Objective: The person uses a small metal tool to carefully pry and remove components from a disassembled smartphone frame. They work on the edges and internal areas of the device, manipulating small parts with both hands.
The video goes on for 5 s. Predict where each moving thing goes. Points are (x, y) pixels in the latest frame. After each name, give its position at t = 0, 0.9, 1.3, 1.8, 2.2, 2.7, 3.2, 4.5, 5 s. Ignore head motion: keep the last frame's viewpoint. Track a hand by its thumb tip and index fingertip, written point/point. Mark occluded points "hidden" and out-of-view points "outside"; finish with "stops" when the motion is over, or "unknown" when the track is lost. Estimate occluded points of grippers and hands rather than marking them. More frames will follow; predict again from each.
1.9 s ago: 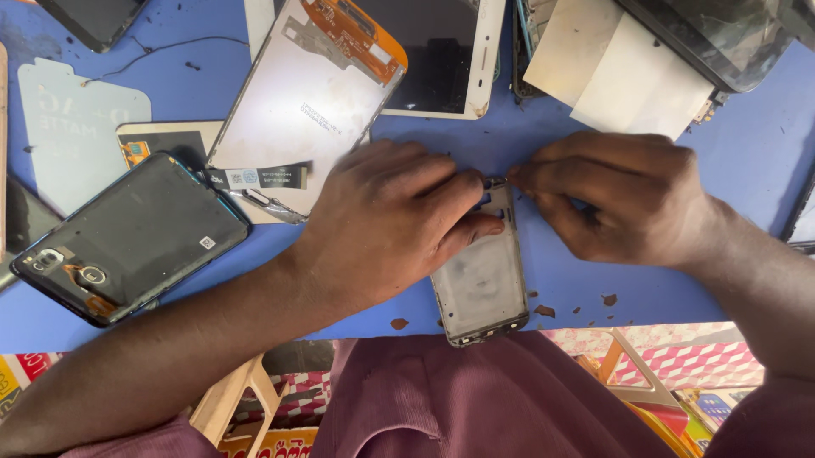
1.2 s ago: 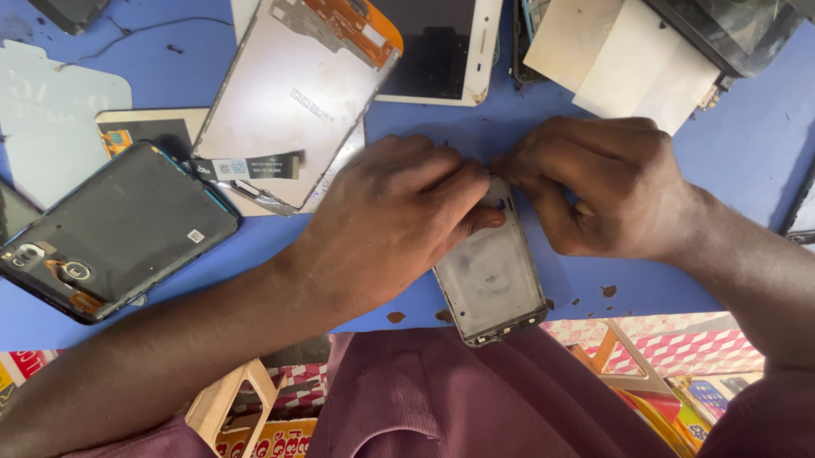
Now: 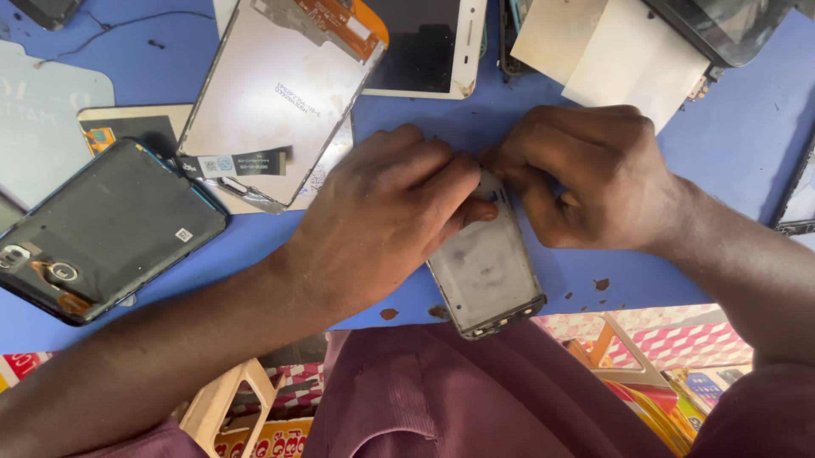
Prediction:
gray smartphone frame: (480, 260) (478, 235) (477, 238) (478, 240) stops
small thin metal tool: hidden (525, 147) (518, 145) (516, 145) (511, 147) (500, 146) (488, 148) (507, 149) (493, 145)
copper screwdriver with black cap: hidden (579, 232) (579, 232) (572, 205) hidden hidden hidden hidden hidden
left hand: (484, 220)/(460, 189) (493, 233)/(483, 173) (490, 235)/(477, 185) (490, 237)/(468, 194) (492, 241)/(474, 186) (492, 239)/(481, 178) (495, 243)/(473, 195) (492, 245)/(478, 198) (493, 244)/(480, 200)
right hand: (524, 161)/(510, 163) (535, 159)/(526, 138) (545, 157)/(532, 137) (528, 148)/(540, 145) (528, 152)/(539, 152) (531, 140)/(525, 152) (516, 144)/(523, 152) (543, 145)/(530, 143) (536, 144)/(533, 147)

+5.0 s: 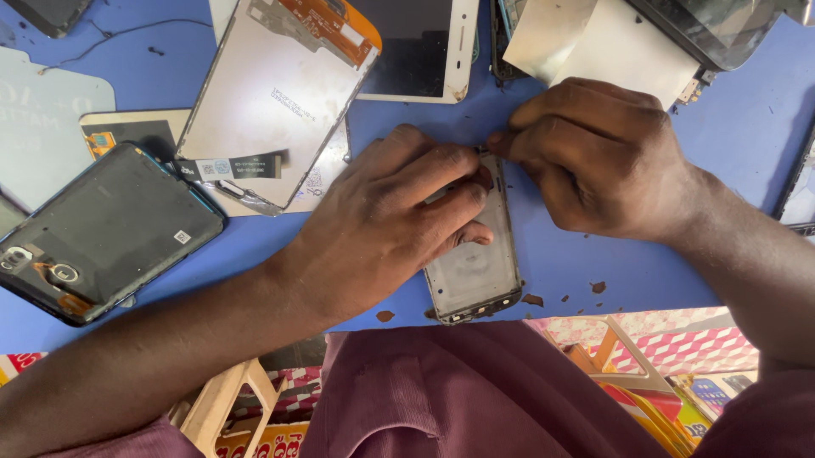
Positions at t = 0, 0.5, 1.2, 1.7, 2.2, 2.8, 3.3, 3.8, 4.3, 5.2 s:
small thin metal tool: (484, 149) (487, 152) (492, 157) (490, 154) (501, 157) (494, 155) (493, 155) (492, 156) hidden hidden
right hand: (527, 147)/(523, 150) (515, 151)/(516, 149) (535, 142)/(521, 153) (542, 146)/(531, 154) (554, 149)/(533, 153) (534, 147)/(525, 149) (543, 152)/(528, 156) (537, 145)/(532, 156) (527, 151)/(518, 152) (524, 149)/(519, 151)

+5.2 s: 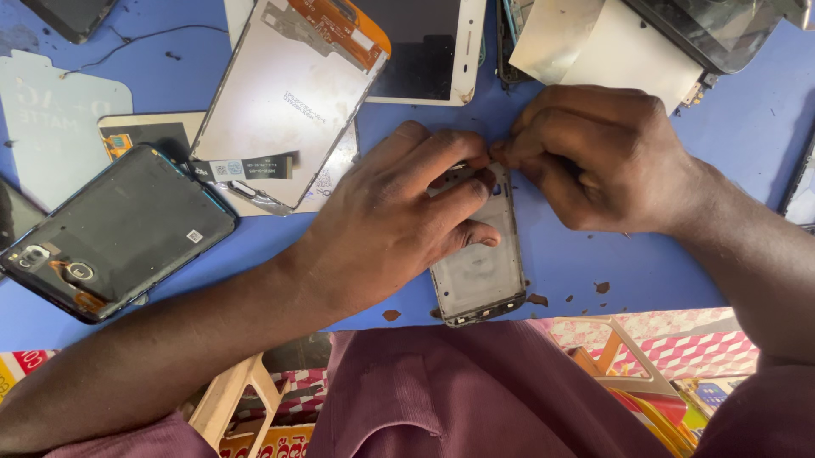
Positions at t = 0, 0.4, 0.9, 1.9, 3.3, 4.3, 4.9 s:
gray smartphone frame: (475, 252) (476, 252) (477, 251) (472, 251) (490, 249) (516, 237) (515, 235)
small thin metal tool: hidden (496, 158) (496, 155) (500, 158) (529, 136) (485, 184) (477, 176)
left hand: (494, 247)/(479, 193) (491, 248)/(477, 198) (492, 250)/(474, 198) (487, 250)/(476, 197) (475, 270)/(486, 156) (436, 287)/(465, 168) (437, 283)/(459, 172)
right hand: (527, 148)/(522, 150) (533, 154)/(528, 156) (537, 152)/(525, 147) (545, 149)/(539, 156) (554, 137)/(551, 127) (508, 190)/(514, 176) (505, 188)/(499, 181)

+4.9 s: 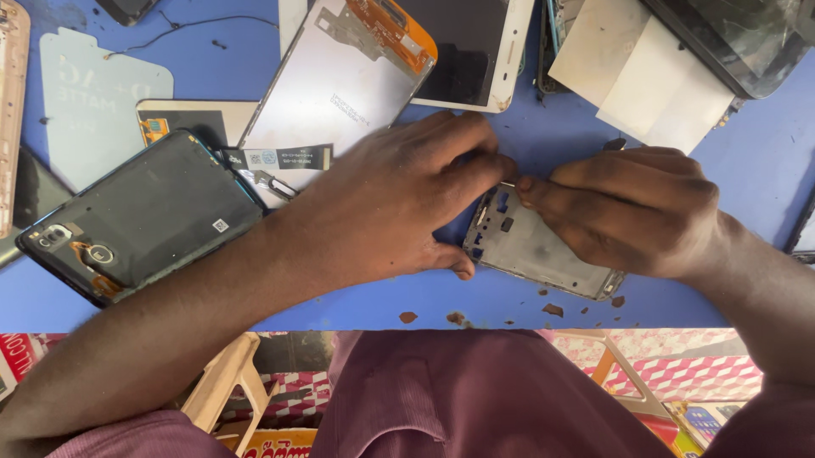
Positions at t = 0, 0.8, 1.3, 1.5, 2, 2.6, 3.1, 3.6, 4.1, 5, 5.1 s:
left hand: (461, 287)/(494, 179) (469, 273)/(498, 168) (470, 276)/(495, 169) (470, 274)/(492, 168) (472, 281)/(489, 171) (473, 282)/(490, 171) (475, 278)/(496, 171) (474, 277)/(499, 174) (478, 276)/(500, 172) (479, 272)/(501, 164) (478, 270)/(499, 166)
right hand: (536, 197)/(533, 190) (531, 202)/(537, 200) (526, 206)/(523, 196) (528, 205)/(524, 195) (528, 202)/(529, 197) (530, 201)/(537, 194) (531, 187)/(548, 189) (536, 188)/(549, 190) (542, 172)/(546, 176) (541, 169)/(534, 165) (545, 169)/(533, 164)

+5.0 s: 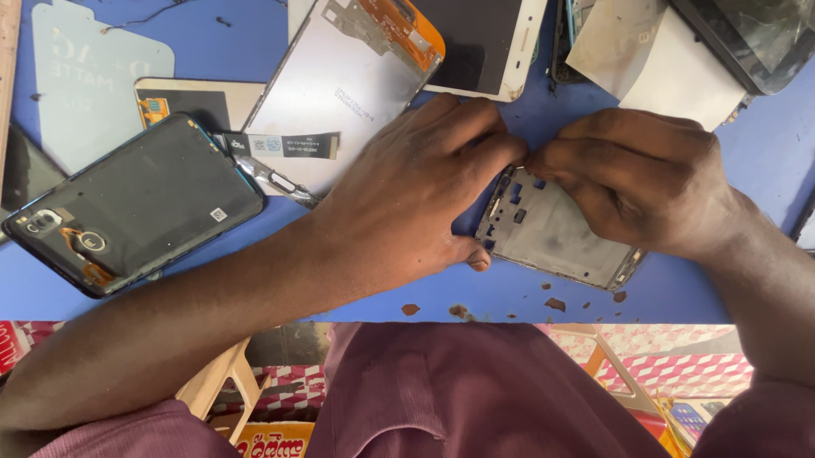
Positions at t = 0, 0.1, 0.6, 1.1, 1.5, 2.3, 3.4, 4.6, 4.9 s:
small thin metal tool: (521, 167) (519, 168) (522, 167) (522, 168) (516, 172) (516, 171) (520, 172) (535, 176) (534, 176)
left hand: (486, 268)/(514, 158) (485, 266)/(512, 160) (488, 266)/(515, 158) (491, 267)/(516, 156) (488, 267)/(511, 156) (491, 268)/(514, 159) (491, 264)/(518, 160) (492, 275)/(531, 163) (493, 269)/(526, 168)
right hand: (553, 164)/(548, 159) (557, 164)/(547, 159) (566, 164)/(545, 159) (542, 167)/(545, 158) (544, 176)/(536, 163) (547, 178)/(538, 164) (538, 174)/(540, 165) (566, 172)/(556, 165) (558, 172)/(558, 167)

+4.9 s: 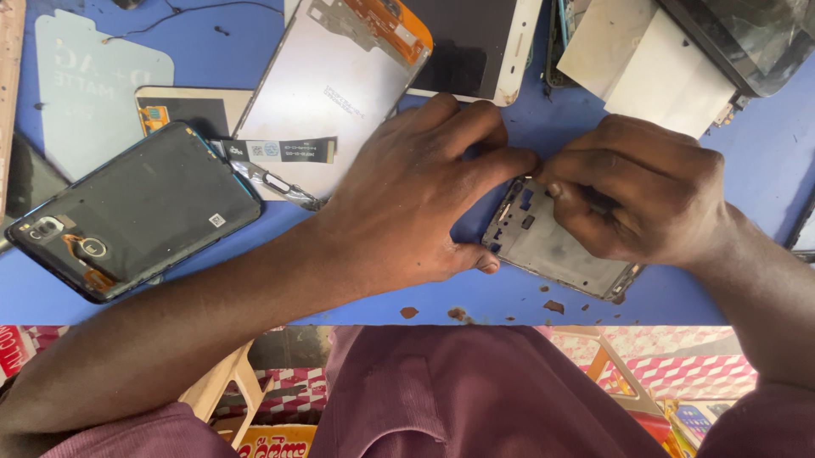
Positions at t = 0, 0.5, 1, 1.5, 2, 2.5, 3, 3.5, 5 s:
small thin metal tool: (531, 178) (527, 185) (594, 182) (543, 170) (535, 161) (550, 142) (566, 121) (540, 155) (551, 147)
left hand: (490, 270)/(523, 170) (491, 274)/(519, 179) (493, 279)/(522, 176) (493, 278)/(525, 160) (493, 275)/(522, 157) (527, 286)/(546, 103) (515, 260)/(516, 171) (516, 259)/(508, 171) (512, 255)/(516, 187)
right hand: (555, 174)/(554, 169) (549, 182)/(549, 174) (560, 198)/(540, 198) (554, 191)/(531, 183) (552, 187)/(531, 175) (554, 173)/(551, 161) (578, 147)/(568, 143) (545, 187)/(547, 169) (563, 178)/(564, 164)

